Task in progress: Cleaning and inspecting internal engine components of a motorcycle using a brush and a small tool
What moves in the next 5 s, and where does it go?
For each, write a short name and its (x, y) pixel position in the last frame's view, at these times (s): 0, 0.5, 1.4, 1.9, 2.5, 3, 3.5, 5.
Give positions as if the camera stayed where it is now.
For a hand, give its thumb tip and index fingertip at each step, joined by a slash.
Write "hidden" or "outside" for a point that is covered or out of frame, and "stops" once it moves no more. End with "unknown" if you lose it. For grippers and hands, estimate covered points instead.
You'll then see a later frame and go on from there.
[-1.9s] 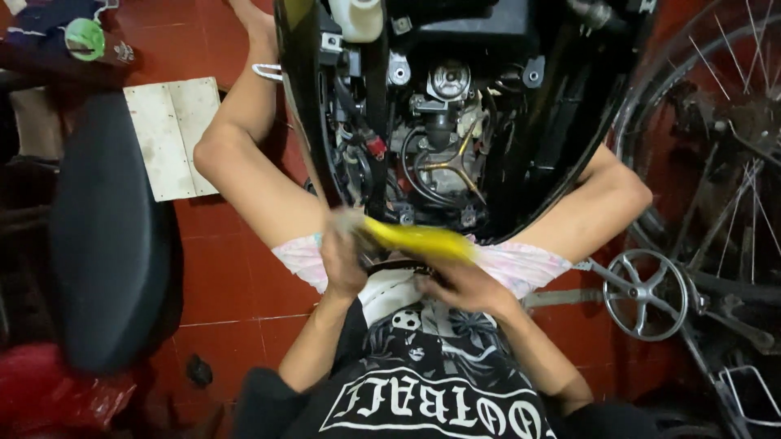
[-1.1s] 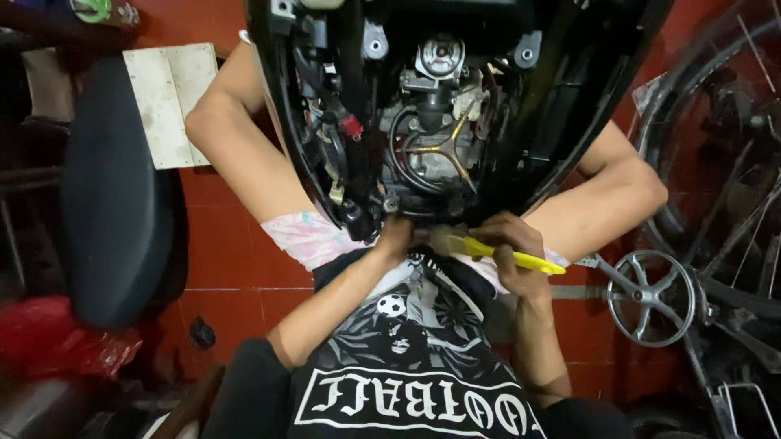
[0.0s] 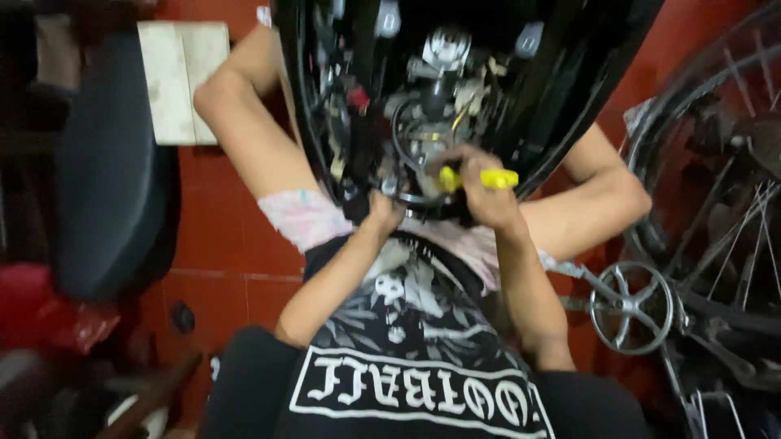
yellow-handled paintbrush: (470, 179) (453, 196) (439, 204) (422, 145) (436, 138) (436, 141) (399, 166) (384, 134)
left hand: (385, 164)/(373, 165) (395, 168)/(384, 164) (410, 184)/(405, 180) (420, 205)/(414, 211) (399, 157)/(396, 130) (398, 198)/(402, 190) (403, 195)/(402, 192) (407, 198)/(409, 188)
right hand: (470, 159)/(436, 167) (460, 179)/(425, 178) (420, 204)/(419, 183) (392, 130)/(404, 129) (411, 106)/(414, 118) (421, 145)/(426, 134) (412, 184)/(402, 171) (376, 143)/(390, 138)

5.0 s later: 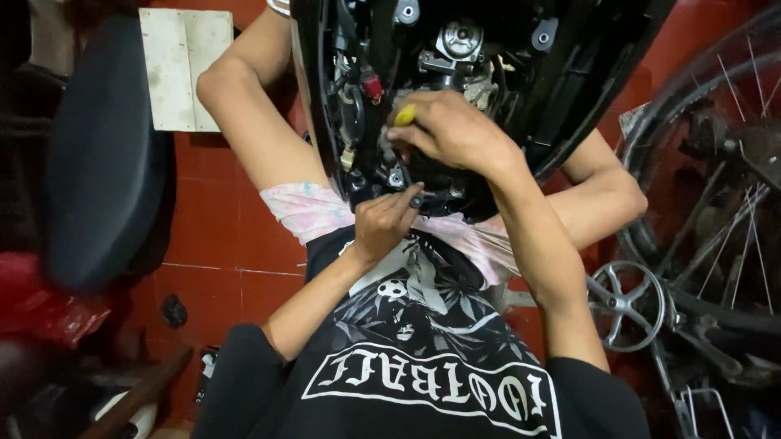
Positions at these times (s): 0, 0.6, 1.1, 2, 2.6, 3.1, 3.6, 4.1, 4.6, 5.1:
yellow-handled paintbrush: (398, 129) (388, 130) (419, 129) (510, 153) (440, 172) (440, 169) (432, 179) (453, 135) (442, 146) (498, 160)
black rubber hose: (415, 201) (415, 195) (415, 196) (407, 177) (419, 173) (417, 173) (416, 172) (421, 139) (421, 139) (426, 146)
left hand: (416, 195)/(418, 185) (418, 189)/(420, 183) (419, 192)/(419, 185) (421, 183)/(421, 183) (414, 179)/(421, 167) (413, 173)/(420, 169) (414, 173)/(425, 161) (422, 151)/(423, 148) (414, 143)/(426, 136) (424, 152)/(423, 151)
right hand: (391, 138)/(403, 134) (384, 139)/(399, 136) (419, 139)/(423, 135) (501, 139)/(486, 152) (415, 182)/(429, 173) (409, 177)/(437, 178) (404, 185)/(428, 181) (420, 140)/(434, 137) (419, 149)/(433, 143) (507, 137)/(470, 129)

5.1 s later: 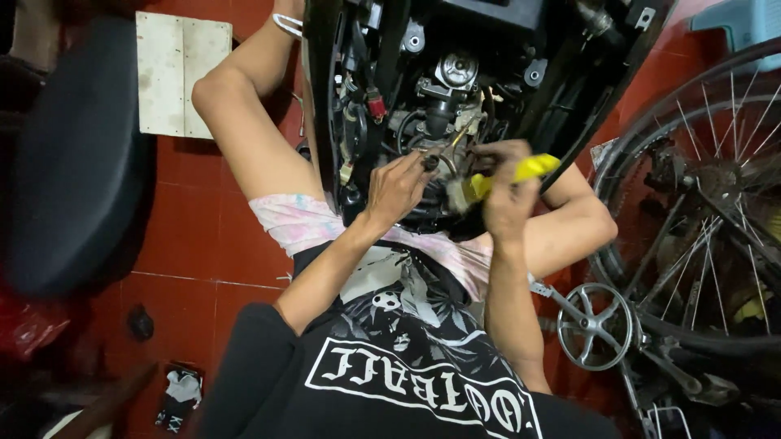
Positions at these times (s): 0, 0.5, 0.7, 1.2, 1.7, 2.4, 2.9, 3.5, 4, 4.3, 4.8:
yellow-handled paintbrush: (503, 178) (493, 184) (490, 176) (492, 156) (520, 141) (496, 144) (477, 168) (469, 170) (481, 152) (474, 154) (494, 151)
black rubber hose: (430, 162) (438, 170) (438, 170) (438, 171) (437, 171) (421, 171) stops
left hand: (427, 167)/(426, 166) (440, 172)/(440, 157) (423, 173)/(418, 177) (437, 171)/(431, 169) (436, 174)/(434, 165) (426, 181)/(420, 176) (430, 181)/(416, 182) (428, 177)/(409, 187) (422, 184)/(411, 191) (421, 185)/(412, 191) (428, 182)/(414, 188)
right hand: (513, 158)/(476, 148) (484, 170)/(473, 162) (488, 156)/(465, 155) (472, 151)/(471, 157) (511, 129)/(500, 131) (498, 147)/(479, 140) (468, 163)/(454, 144) (466, 146)/(438, 146) (472, 126)/(456, 145) (467, 128)/(447, 146) (488, 130)/(478, 116)

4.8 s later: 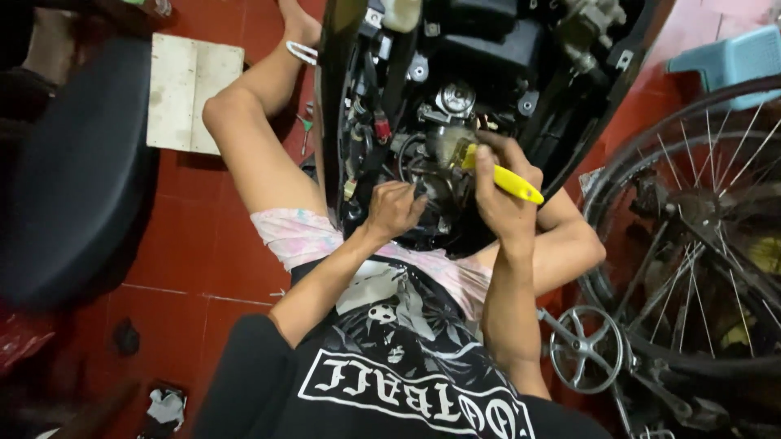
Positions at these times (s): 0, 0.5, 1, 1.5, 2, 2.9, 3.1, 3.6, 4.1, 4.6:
yellow-handled paintbrush: (489, 168) (464, 149) (487, 135) (482, 151) (487, 168) (445, 182) (446, 184) (446, 185) (447, 169) (496, 171)
right hand: (484, 148)/(475, 136) (440, 142)/(451, 163) (482, 119)/(466, 139) (474, 139)/(457, 153) (478, 154)/(461, 163) (430, 185)/(429, 186) (432, 188)/(429, 189) (429, 189)/(425, 189) (420, 172)/(424, 172) (518, 147)/(495, 175)

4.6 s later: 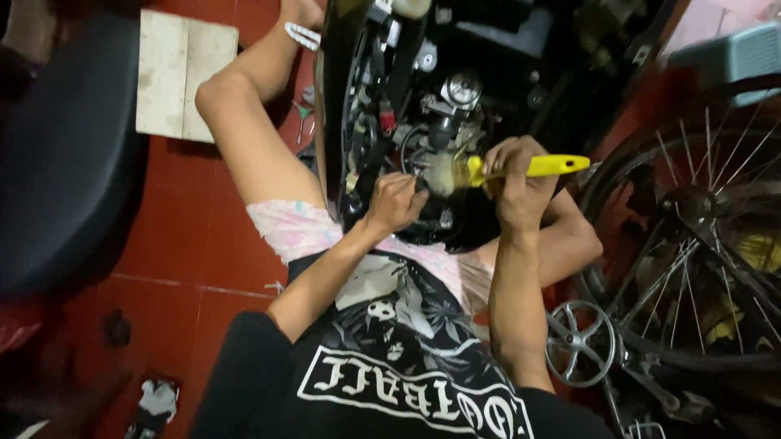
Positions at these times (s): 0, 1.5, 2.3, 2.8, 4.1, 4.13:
yellow-handled paintbrush: (503, 167) (464, 167) (514, 155) (506, 143) (467, 157) (467, 157)
black rubber hose: (420, 184) (437, 167) (442, 172) (442, 172) (432, 160) (432, 161)
left hand: (427, 191)/(414, 195) (438, 174)/(442, 159) (440, 179)/(440, 166) (440, 178)/(438, 164) (427, 164)/(433, 158) (427, 164)/(432, 158)
right hand: (526, 143)/(500, 171) (444, 155)/(444, 164) (509, 134)/(495, 157) (492, 129)/(487, 142) (444, 144)/(456, 144) (444, 144)/(456, 144)

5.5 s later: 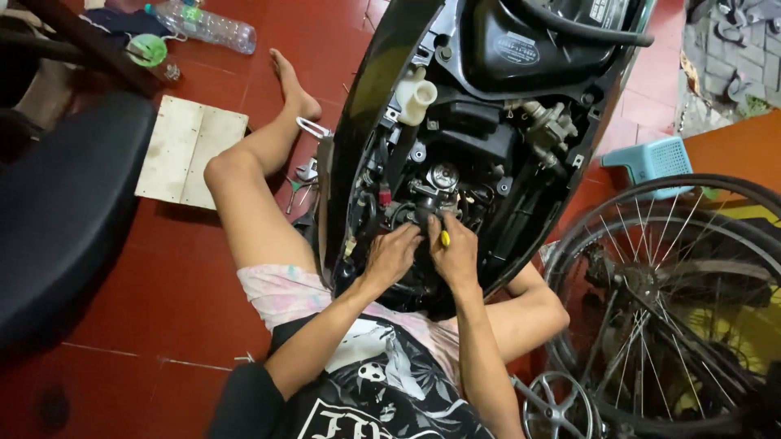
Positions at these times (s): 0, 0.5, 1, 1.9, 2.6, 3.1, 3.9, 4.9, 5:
yellow-handled paintbrush: (444, 230) (446, 233) (451, 241) (467, 244) (464, 245) (461, 250) (465, 251) (487, 232) (479, 215)
black rubber hose: hidden hidden (423, 235) (434, 243) stops
left hand: (419, 238)/(420, 238) (422, 239)/(423, 234) (423, 241)/(426, 230) (432, 249)/(423, 253) (432, 252)/(427, 249) (432, 252)/(428, 252) (431, 250)/(424, 253) (430, 256)/(419, 259) (430, 253)/(427, 252)
right hand: (431, 219)/(434, 222) (436, 224)/(443, 233) (432, 232)/(437, 237) (451, 235)/(451, 231) (451, 248)/(456, 247) (446, 249)/(455, 247) (448, 245)/(445, 243) (491, 221)/(472, 233) (469, 202)/(476, 210)

